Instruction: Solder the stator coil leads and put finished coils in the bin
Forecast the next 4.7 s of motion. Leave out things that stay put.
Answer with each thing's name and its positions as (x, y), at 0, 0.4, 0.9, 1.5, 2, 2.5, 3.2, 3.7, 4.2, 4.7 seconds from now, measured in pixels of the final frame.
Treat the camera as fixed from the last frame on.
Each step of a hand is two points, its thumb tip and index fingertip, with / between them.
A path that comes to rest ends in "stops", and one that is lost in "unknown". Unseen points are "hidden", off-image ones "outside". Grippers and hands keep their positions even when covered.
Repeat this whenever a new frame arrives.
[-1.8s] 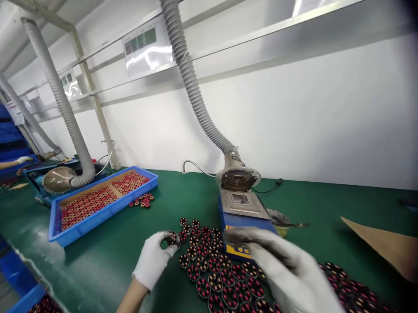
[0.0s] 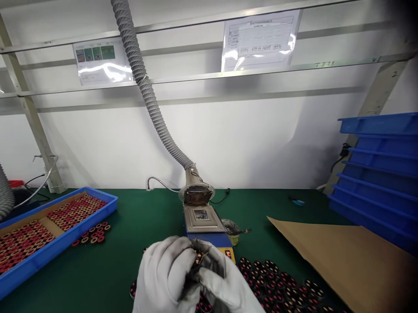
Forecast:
round black stator coil with copper windings: (196, 263) (194, 266) (203, 265) (194, 271) (197, 271) (201, 275) (202, 260) (203, 269) (196, 273) (199, 280)
left hand: (191, 273)/(193, 252) (178, 267)/(190, 261) (199, 288)/(195, 255) (177, 264)/(184, 264) (179, 262)/(180, 263) (176, 265)/(178, 270) (171, 264)/(170, 248) (177, 255)/(175, 242) (181, 257)/(176, 241) (184, 253)/(187, 247)
right hand: (199, 268)/(192, 243) (197, 271)/(188, 246) (210, 259)/(197, 251) (197, 259)/(180, 254) (198, 264)/(186, 250) (197, 263)/(189, 253) (192, 269)/(203, 248) (192, 274)/(204, 269) (192, 284)/(194, 275) (188, 284)/(190, 275)

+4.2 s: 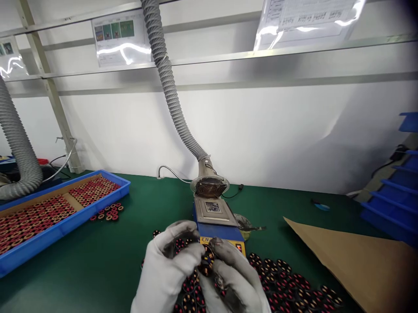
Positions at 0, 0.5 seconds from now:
left hand: (199, 243)/(194, 227) (203, 240)/(205, 234)

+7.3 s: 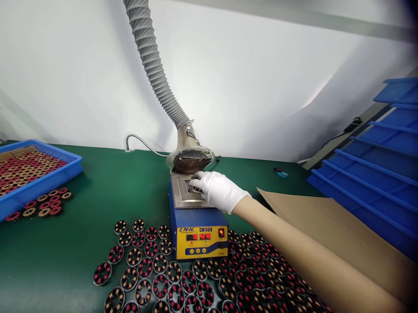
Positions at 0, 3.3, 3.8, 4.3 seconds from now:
round black stator coil with copper windings: (103, 273) (103, 273) (103, 273) (96, 289)

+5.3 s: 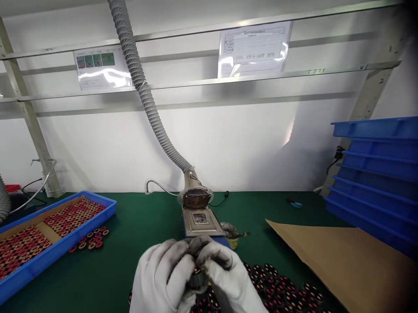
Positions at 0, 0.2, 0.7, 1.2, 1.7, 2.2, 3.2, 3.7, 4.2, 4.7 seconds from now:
round black stator coil with copper windings: (197, 276) (190, 270) (188, 262) (179, 267) (175, 268) (177, 264) (178, 273) (178, 275) (177, 277) (179, 272)
left hand: (195, 283)/(189, 258) (191, 278)/(186, 256) (190, 280)/(189, 250) (162, 258)/(167, 252) (161, 262)/(162, 256) (163, 257)/(164, 252) (154, 258)/(156, 257) (157, 262)/(160, 262) (160, 267)/(163, 269) (164, 275)/(174, 273)
right hand: (205, 260)/(206, 262) (211, 252)/(208, 238) (195, 261)/(185, 241) (187, 263)/(176, 254) (185, 263)/(175, 251) (181, 266)/(180, 249) (192, 267)/(181, 255) (193, 271)/(179, 251) (193, 272)/(178, 255) (189, 270)/(182, 250)

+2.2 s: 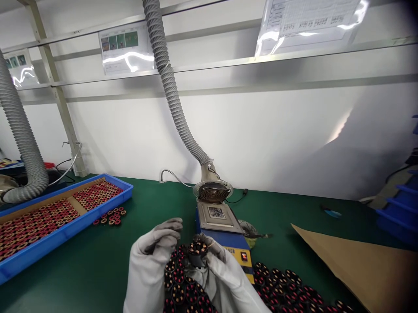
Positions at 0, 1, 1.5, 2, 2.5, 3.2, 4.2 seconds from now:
round black stator coil with copper windings: (198, 252) (202, 262) (203, 264) (203, 266) (204, 262) (204, 268) (194, 263)
left hand: (184, 243)/(186, 239) (175, 243)/(177, 242) (178, 247)/(182, 247) (181, 251)/(185, 255) (185, 261)/(198, 261) (202, 256)/(205, 234) (174, 230)/(172, 222)
right hand: (201, 255)/(199, 238) (215, 258)/(201, 244) (219, 262)/(201, 240) (218, 264)/(199, 244) (212, 260)/(202, 239) (200, 273)/(201, 262) (197, 272)/(205, 264)

